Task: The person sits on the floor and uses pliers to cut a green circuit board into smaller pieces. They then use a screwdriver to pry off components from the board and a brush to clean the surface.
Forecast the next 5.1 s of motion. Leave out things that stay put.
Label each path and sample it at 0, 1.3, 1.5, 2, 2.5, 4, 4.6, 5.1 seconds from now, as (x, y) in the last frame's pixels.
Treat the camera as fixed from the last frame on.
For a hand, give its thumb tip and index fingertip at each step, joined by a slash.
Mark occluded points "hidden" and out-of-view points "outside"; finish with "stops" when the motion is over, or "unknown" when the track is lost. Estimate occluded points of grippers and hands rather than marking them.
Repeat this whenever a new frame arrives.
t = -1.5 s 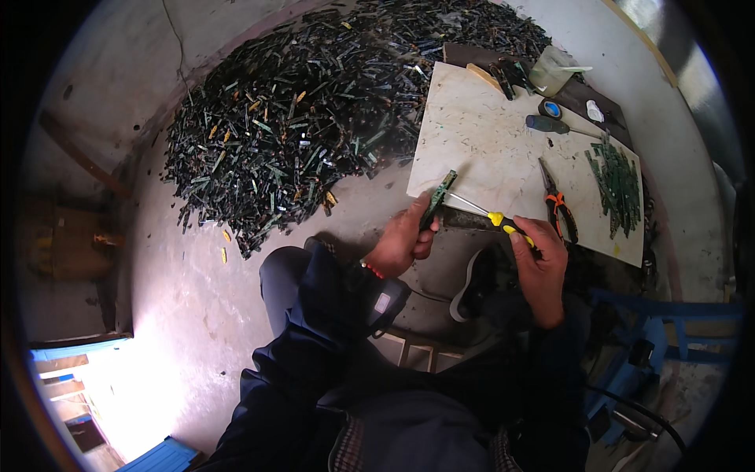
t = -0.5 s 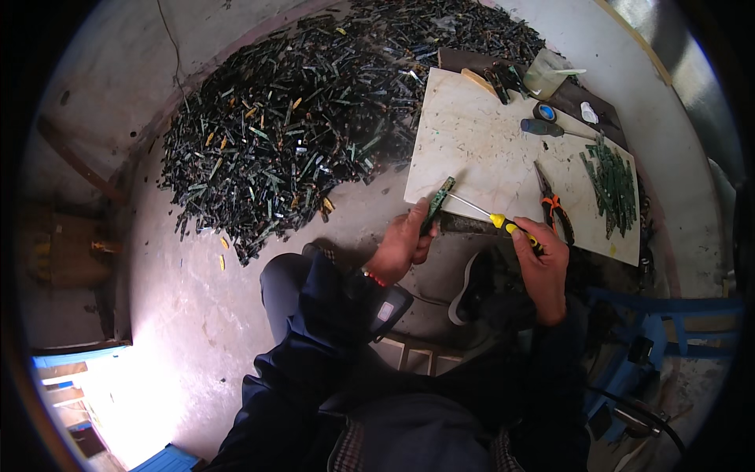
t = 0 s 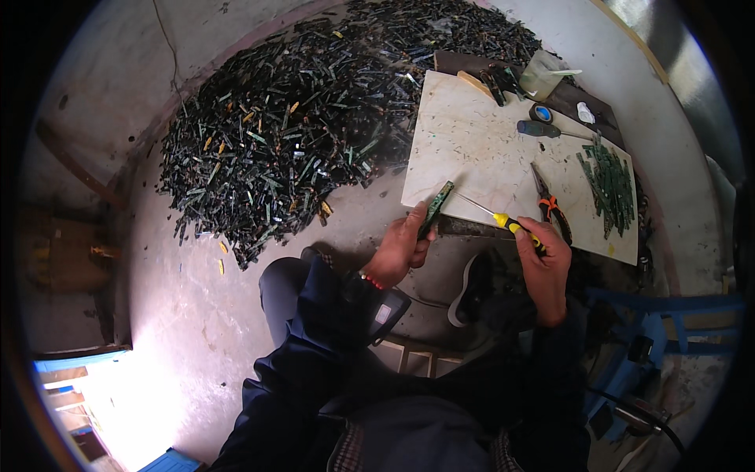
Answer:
yellow and black screwdriver: (500, 219) (494, 222) (493, 222) (506, 218) (497, 214) (475, 222) (477, 211) (480, 213)
green circuit board strip with black housing: (435, 208) (434, 210) (432, 211) (419, 199) (429, 207) (425, 201) stops
left hand: (422, 203)/(427, 236) (420, 204)/(425, 238) (413, 202)/(423, 239) (402, 193)/(415, 229) (416, 199)/(418, 233) (411, 196)/(421, 231) (408, 197)/(420, 225) (414, 204)/(416, 222)
right hand: (519, 235)/(520, 220) (518, 234)/(516, 221) (517, 235)/(513, 224) (526, 233)/(522, 224) (516, 225)/(517, 213) (488, 234)/(492, 221) (490, 221)/(493, 215) (494, 220)/(496, 215)

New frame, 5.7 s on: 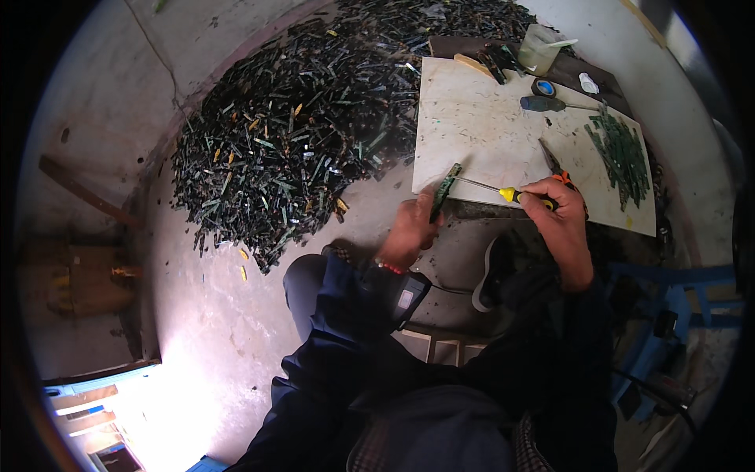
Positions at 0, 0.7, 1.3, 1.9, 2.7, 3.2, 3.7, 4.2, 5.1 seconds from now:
yellow and black screwdriver: (506, 194) (505, 193) (504, 192) (495, 195) (490, 198) (498, 197) (493, 200) (496, 204) (497, 214)
green circuit board strip with black housing: (444, 191) (442, 189) (441, 189) (439, 192) (438, 186) (440, 189) (440, 186) (443, 190) (435, 204)
left hand: (437, 204)/(444, 206) (423, 181)/(436, 221) (424, 182)/(436, 219) (430, 190)/(434, 217) (420, 174)/(433, 213) (419, 175)/(433, 214) (418, 175)/(433, 214) (424, 177)/(429, 216) (407, 183)/(418, 225)
right hand: (525, 197)/(526, 194) (524, 197)/(522, 194) (521, 196)/(522, 192) (511, 204)/(511, 199) (505, 209)/(508, 203) (514, 203)/(515, 204) (507, 215)/(500, 195) (509, 216)/(502, 201) (516, 221)/(504, 211)

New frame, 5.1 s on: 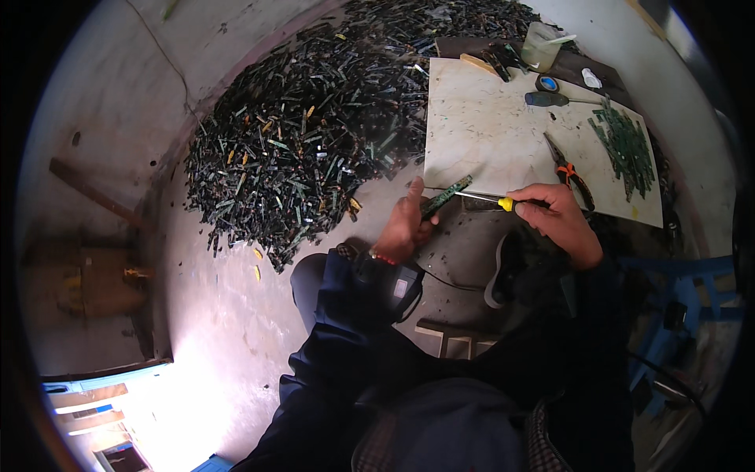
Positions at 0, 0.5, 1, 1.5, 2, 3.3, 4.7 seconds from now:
yellow and black screwdriver: (505, 204) (497, 207) (492, 208) (496, 209) (497, 206) (497, 197) (520, 147)
green circuit board strip with black housing: (445, 197) (434, 195) (432, 192) (441, 192) (449, 181) (449, 174) (453, 182)
left hand: (418, 178)/(429, 218) (396, 170)/(417, 204) (398, 171)/(412, 199) (406, 176)/(404, 205) (415, 181)/(414, 208) (422, 173)/(420, 205) (427, 181)/(419, 207)
right hand: (523, 211)/(511, 202) (516, 203)/(505, 209) (510, 209)/(498, 208) (511, 216)/(503, 207) (508, 214)/(507, 197) (515, 197)/(497, 195) (524, 159)/(533, 152)

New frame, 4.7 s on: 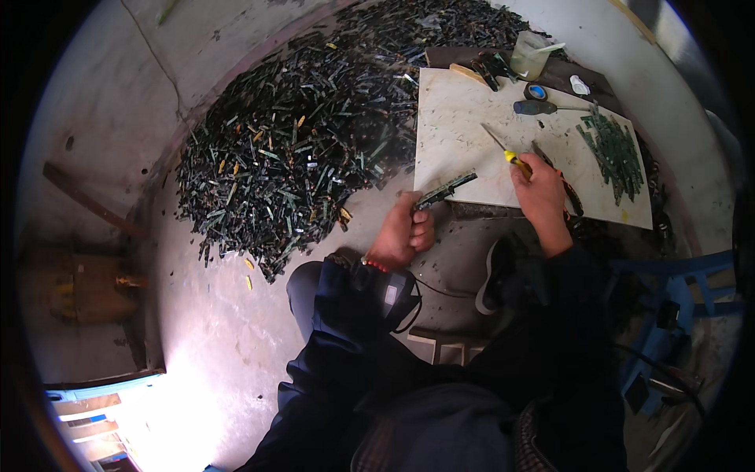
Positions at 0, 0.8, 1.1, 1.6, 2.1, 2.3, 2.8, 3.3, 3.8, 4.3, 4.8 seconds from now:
yellow and black screwdriver: (510, 156) (467, 167) stops
green circuit board strip with black housing: (444, 191) (426, 216) (429, 213) (431, 217) (440, 216) (441, 218) (444, 232) (450, 226) (451, 218) (448, 226) (421, 208)
left hand: (418, 190)/(410, 217) (397, 183)/(419, 214) (404, 182)/(436, 211) (417, 187)/(441, 224) (432, 188)/(441, 223) (428, 189)/(436, 221) (421, 206)/(450, 226) (430, 209)/(458, 236) (430, 209)/(451, 234) (439, 220)/(453, 233) (416, 206)/(427, 226)
right hand: (514, 167)/(523, 160) (439, 229)/(441, 219) (432, 228)/(434, 221) (439, 223)/(442, 214) (452, 212)/(449, 201) (452, 215)/(452, 202) (429, 242)/(441, 197) (440, 228)/(453, 189) (439, 221)/(463, 183) (435, 268)/(447, 188) (468, 200)/(484, 183)

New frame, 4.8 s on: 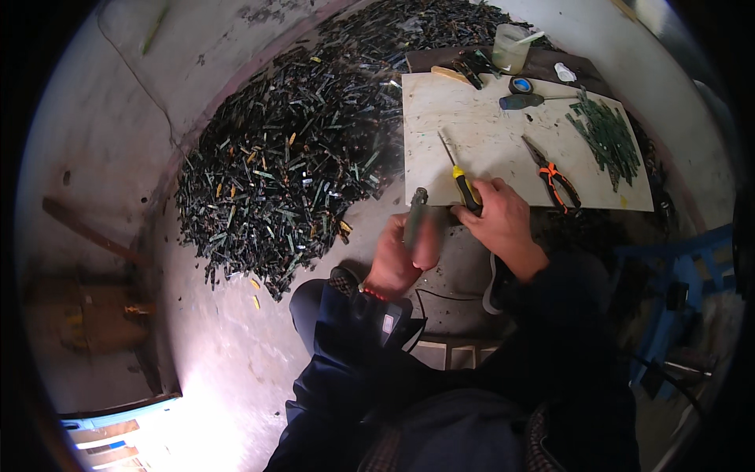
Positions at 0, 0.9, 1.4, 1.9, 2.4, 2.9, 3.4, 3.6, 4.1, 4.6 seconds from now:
yellow and black screwdriver: (457, 172) (476, 213) (465, 218) (463, 217) (466, 215) (464, 226) (470, 219) (460, 225) (468, 220) (471, 219)
green circuit board strip with black housing: (414, 217) (414, 208) (421, 207) (424, 205) (429, 202) (433, 205) (432, 209) (429, 207) (435, 210) (428, 210)
left hand: (409, 216)/(422, 234) (405, 203)/(423, 215) (413, 201)/(429, 218) (415, 194)/(432, 220) (422, 194)/(438, 218) (423, 199)/(445, 217) (428, 206)/(438, 225) (428, 207)/(443, 219) (424, 203)/(441, 224) (418, 203)/(436, 225)
right hand: (461, 204)/(477, 184) (503, 223)/(490, 220) (483, 231)/(472, 212) (477, 224)/(468, 213) (481, 224)/(470, 213) (468, 241)/(467, 217) (481, 224)/(467, 224) (465, 238)/(465, 216) (470, 230)/(466, 212) (482, 220)/(468, 225)

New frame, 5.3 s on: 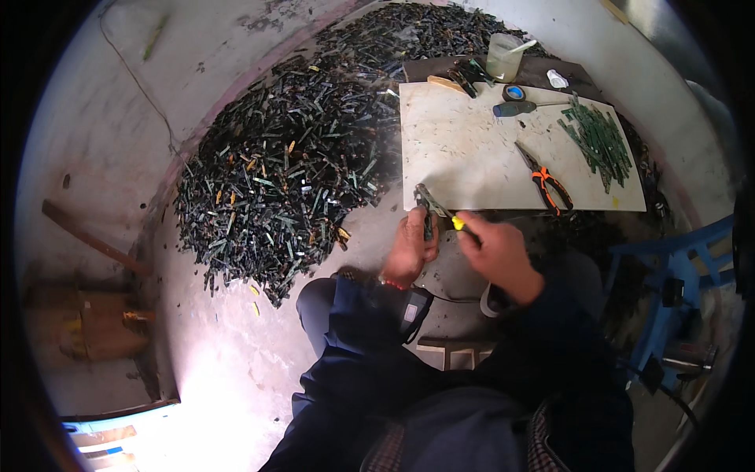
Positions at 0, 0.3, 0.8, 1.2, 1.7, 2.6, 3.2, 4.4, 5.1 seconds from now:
yellow and black screwdriver: (457, 222) (476, 220) (492, 189) (492, 156) stops
green circuit board strip with black housing: (427, 209) (431, 221) (408, 208) (424, 220) (433, 228) (452, 206) (454, 200) (450, 244) (466, 211)
left hand: (414, 208)/(431, 227) (420, 220)/(434, 241) (407, 207)/(422, 233) (413, 214)/(426, 241) (421, 218)/(437, 249) (447, 217)/(454, 248) (452, 224)/(462, 252) (443, 237)/(445, 270) (446, 230)/(450, 265)
right hand: (465, 237)/(463, 216) (486, 234)/(476, 221) (489, 206)/(486, 193) (482, 166)/(489, 149) (440, 221)/(429, 198) (449, 195)/(458, 201) (451, 190)/(447, 195) (456, 225)/(452, 220) (470, 195)/(461, 204)

